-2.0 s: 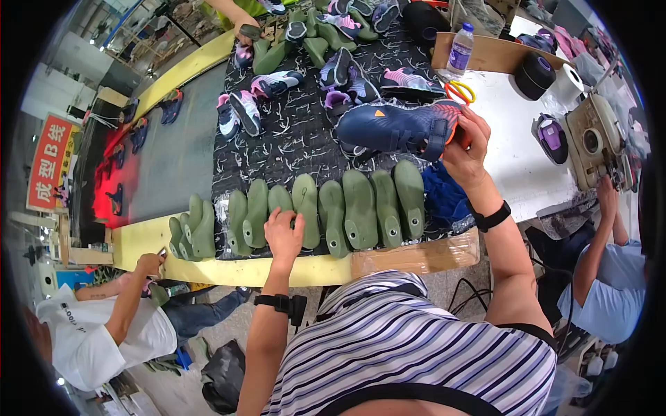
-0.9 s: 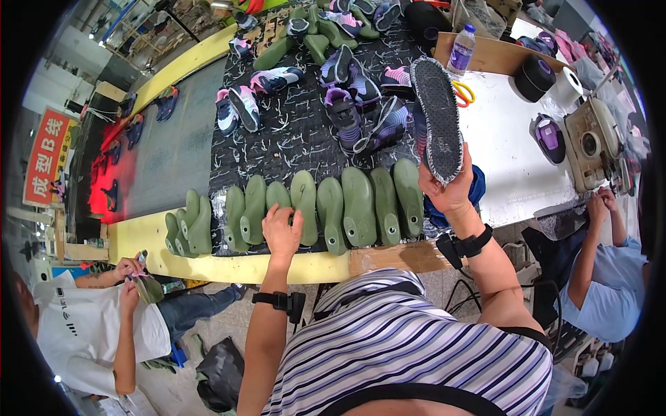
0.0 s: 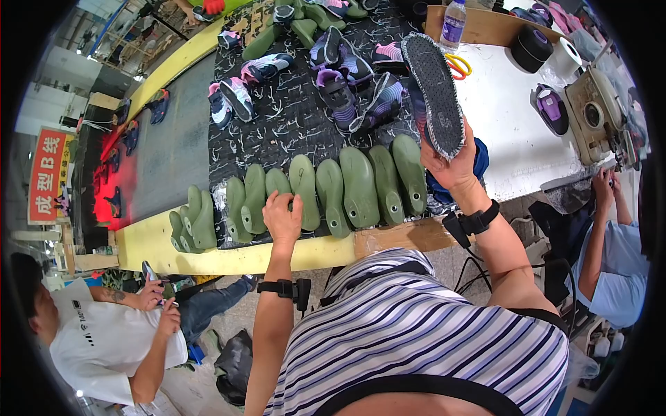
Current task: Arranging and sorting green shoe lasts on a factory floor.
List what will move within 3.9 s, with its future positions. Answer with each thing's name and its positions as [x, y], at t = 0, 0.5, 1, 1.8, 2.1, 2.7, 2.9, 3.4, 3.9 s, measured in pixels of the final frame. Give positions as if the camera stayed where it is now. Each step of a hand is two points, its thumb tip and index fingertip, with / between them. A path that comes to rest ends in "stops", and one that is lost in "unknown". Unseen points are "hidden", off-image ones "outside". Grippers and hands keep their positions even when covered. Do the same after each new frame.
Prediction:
navy shoe with orange lining: [433, 96] [456, 97] [455, 100] [417, 87] stops
green shoe last: [409, 174] [409, 174] [409, 174] [409, 174] [409, 174] [409, 174] [407, 162] [392, 158] [392, 156]
green shoe last: [304, 191] [304, 191] [304, 191] [304, 191] [304, 191] [304, 191] [304, 191] [300, 189] [290, 184]
right hand: [463, 116]/[431, 128] [471, 118]/[452, 121] [443, 128]/[450, 129] [422, 163]/[420, 153] [422, 159]/[419, 149] [424, 157]/[426, 142] [398, 188]/[404, 167] [394, 179]/[390, 164] [398, 178]/[393, 163]

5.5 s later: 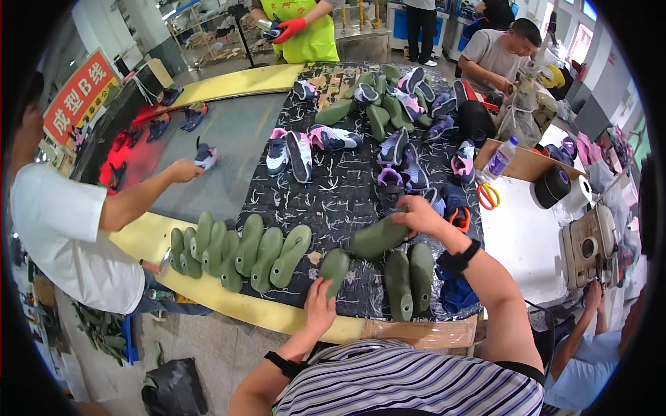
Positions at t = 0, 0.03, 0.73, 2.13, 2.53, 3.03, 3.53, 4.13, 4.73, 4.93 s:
green shoe last: [380, 236] [380, 228] [345, 99] hidden hidden hidden hidden hidden hidden hidden
green shoe last: [421, 277] [421, 277] [421, 277] hidden hidden hidden hidden [370, 283] [386, 200] [381, 133]
green shoe last: [399, 285] [399, 285] [399, 285] [399, 285] [399, 285] [399, 285] [374, 282] [344, 277] [337, 280] [337, 280]
green shoe last: [332, 275] [328, 271] [326, 262] [324, 242] [322, 243] [319, 244] [319, 249] [318, 254] [315, 263] [321, 259]
left hand: [338, 299]/[333, 282] [333, 297]/[327, 279] [332, 277]/[326, 260] [339, 269]/[328, 257] [337, 270]/[326, 257] [339, 270]/[325, 256] [338, 275]/[335, 267] [326, 271]/[320, 263] [323, 280]/[316, 265] [327, 277]/[321, 263]
right hand: [392, 220]/[398, 217] [399, 212]/[402, 210] [354, 145]/[352, 148] [396, 264]/[400, 246] [400, 261]/[399, 245] [419, 239]/[419, 225] [413, 248]/[408, 245] [362, 260]/[373, 239] [420, 190]/[416, 191] [395, 159]/[394, 159]

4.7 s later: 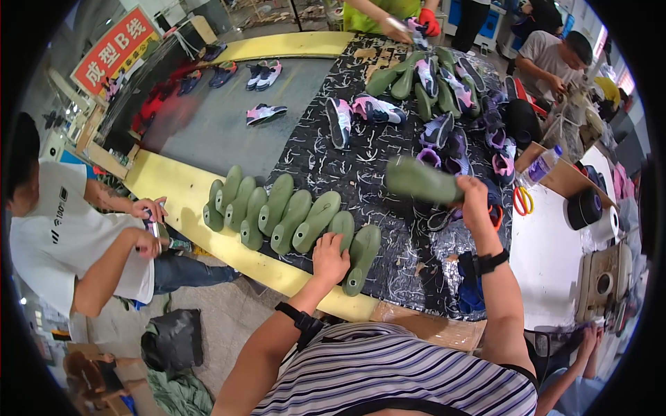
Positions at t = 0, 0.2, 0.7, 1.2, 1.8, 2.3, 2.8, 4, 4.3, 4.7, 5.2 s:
green shoe last: [424, 181] [428, 112] hidden hidden hidden hidden hidden hidden hidden hidden hidden
green shoe last: [270, 373] [270, 373] [270, 373] [270, 373] [270, 373] [270, 373] [270, 373] [273, 376] [274, 381] [279, 410] outside
green shoe last: [262, 371] [262, 371] [262, 371] [262, 371] [262, 371] [262, 371] [262, 371] [266, 368] [267, 373] [276, 401] [260, 415]
green shoe last: [252, 367] [252, 367] [252, 367] [252, 367] [252, 367] [252, 367] [252, 367] hidden [256, 362] [242, 352] [232, 339]
green shoe last: [246, 360] [246, 360] [246, 360] [246, 360] [246, 360] [246, 360] [246, 360] hidden [248, 355] [237, 341] [228, 325]
left hand: [345, 251]/[341, 234] [350, 248]/[346, 234] [347, 249]/[344, 237] [334, 230]/[334, 222] [322, 400]/[319, 402] [322, 404]/[323, 402] outside [257, 365]/[268, 367] [262, 372]/[273, 372] [269, 396]/[280, 401] outside
right hand: [460, 178]/[455, 178] [440, 140]/[438, 140] [368, 293]/[375, 278] [342, 278]/[354, 269] [359, 327]/[352, 320] [305, 368]/[303, 360] [250, 391]/[250, 383] [255, 368]/[253, 364] [253, 362]/[250, 356] [238, 345]/[235, 337] [233, 346]/[239, 336]

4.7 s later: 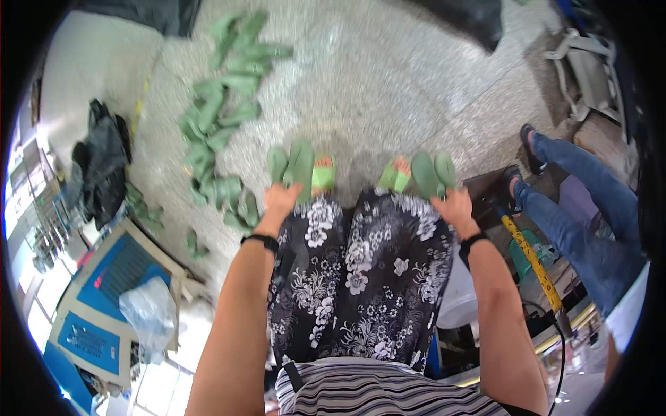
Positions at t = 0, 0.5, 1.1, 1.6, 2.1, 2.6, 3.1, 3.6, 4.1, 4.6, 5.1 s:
green shoe last: [277, 166] [249, 182] [420, 326] outside [427, 406] [424, 407] stops
green shoe last: [299, 170] [273, 213] [403, 349] outside outside outside outside outside outside outside outside
green shoe last: [425, 175] [467, 298] [403, 397] outside [403, 410] stops
green shoe last: [445, 171] [486, 297] [414, 396] outside [400, 412] [395, 410] [391, 408] [386, 406] [386, 406] [386, 406] [390, 410]
left hand: [317, 185]/[301, 189] [265, 225]/[246, 208] [383, 348]/[378, 321] outside [412, 409]/[418, 404] [413, 405]/[420, 401] [420, 405]/[426, 405] [414, 408]/[419, 409] stops
right hand: [445, 203]/[458, 200] [456, 320]/[462, 318] [391, 410]/[391, 403] outside [400, 413]/[397, 413] [417, 400]/[419, 401] [420, 401]/[425, 394] outside outside [468, 413]/[471, 408] [398, 415]/[397, 413]

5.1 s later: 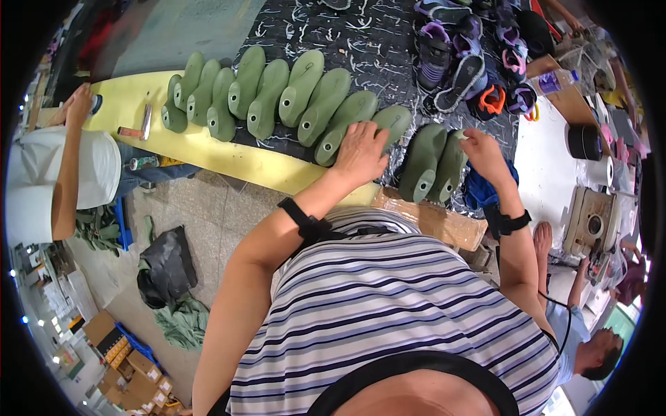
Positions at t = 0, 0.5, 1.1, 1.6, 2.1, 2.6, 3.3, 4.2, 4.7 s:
green shoe last: [203, 92] [203, 92] [203, 92] [203, 92] [203, 92] [203, 92] [201, 87] [165, 104] [151, 111]
green shoe last: [188, 80] [188, 80] [188, 80] [188, 80] [188, 80] [188, 80] [188, 81] [154, 98] [140, 106]
green shoe last: [421, 162] [421, 162] [421, 162] [421, 162] [421, 162] [404, 143] [406, 145] stops
green shoe last: [448, 165] [444, 162] [450, 29] outside stops
left hand: [384, 154]/[386, 131] [378, 155]/[366, 129] [378, 153]/[362, 131] [378, 153]/[361, 133] [378, 146]/[360, 128] [351, 152]/[344, 138] [230, 107]/[213, 102] [165, 114]/[154, 118] [249, 100]/[223, 98]
right hand: [461, 136]/[464, 133] [452, 138]/[463, 136] [494, 47]/[486, 47] outside [469, 129]/[468, 123] [390, 152]/[416, 127] [406, 143]/[414, 128] [413, 146]/[420, 131] [412, 144]/[418, 130]

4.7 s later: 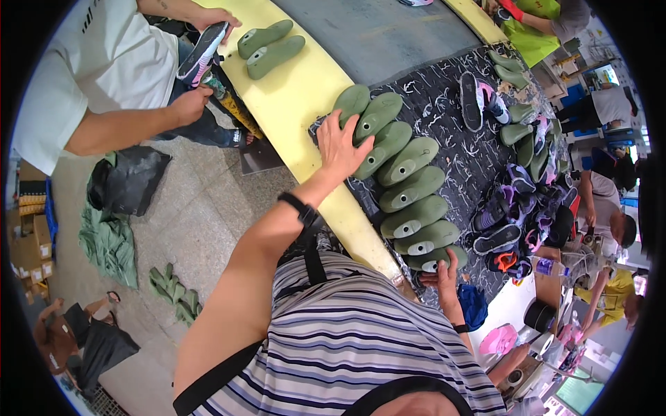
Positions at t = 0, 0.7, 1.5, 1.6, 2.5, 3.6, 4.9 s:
green shoe last: [414, 216] [414, 216] [414, 216] [414, 216] [411, 201] [350, 132] [317, 121]
green shoe last: [412, 189] [412, 189] [412, 189] [412, 189] [411, 176] [341, 112] [305, 102]
green shoe last: [408, 161] [408, 161] [389, 160] [386, 157] [370, 120] stops
green shoe last: [383, 149] [383, 149] [380, 134] [376, 131] [347, 103] stops
green shoe last: [377, 116] [322, 87] stops
green shoe last: [350, 106] [304, 72] stops
green shoe last: [435, 259] [436, 257] [439, 258] [438, 259] [441, 260] [418, 204] [418, 204]
dark shoe with purple lining: [520, 269] [520, 269] [520, 269] [520, 269] [520, 269] [520, 269] [509, 248]
left hand: [373, 141]/[355, 118] [310, 95]/[295, 85] [375, 165]/[362, 149] [371, 160]/[358, 145] [402, 217]/[398, 198] [351, 169]/[348, 142] [258, 250]/[253, 241]
right hand: [441, 261]/[446, 251] [438, 259]/[444, 248] [436, 261]/[443, 248] [436, 261]/[444, 248] [435, 260]/[442, 248] [402, 233]/[413, 215] [489, 241]/[496, 243]

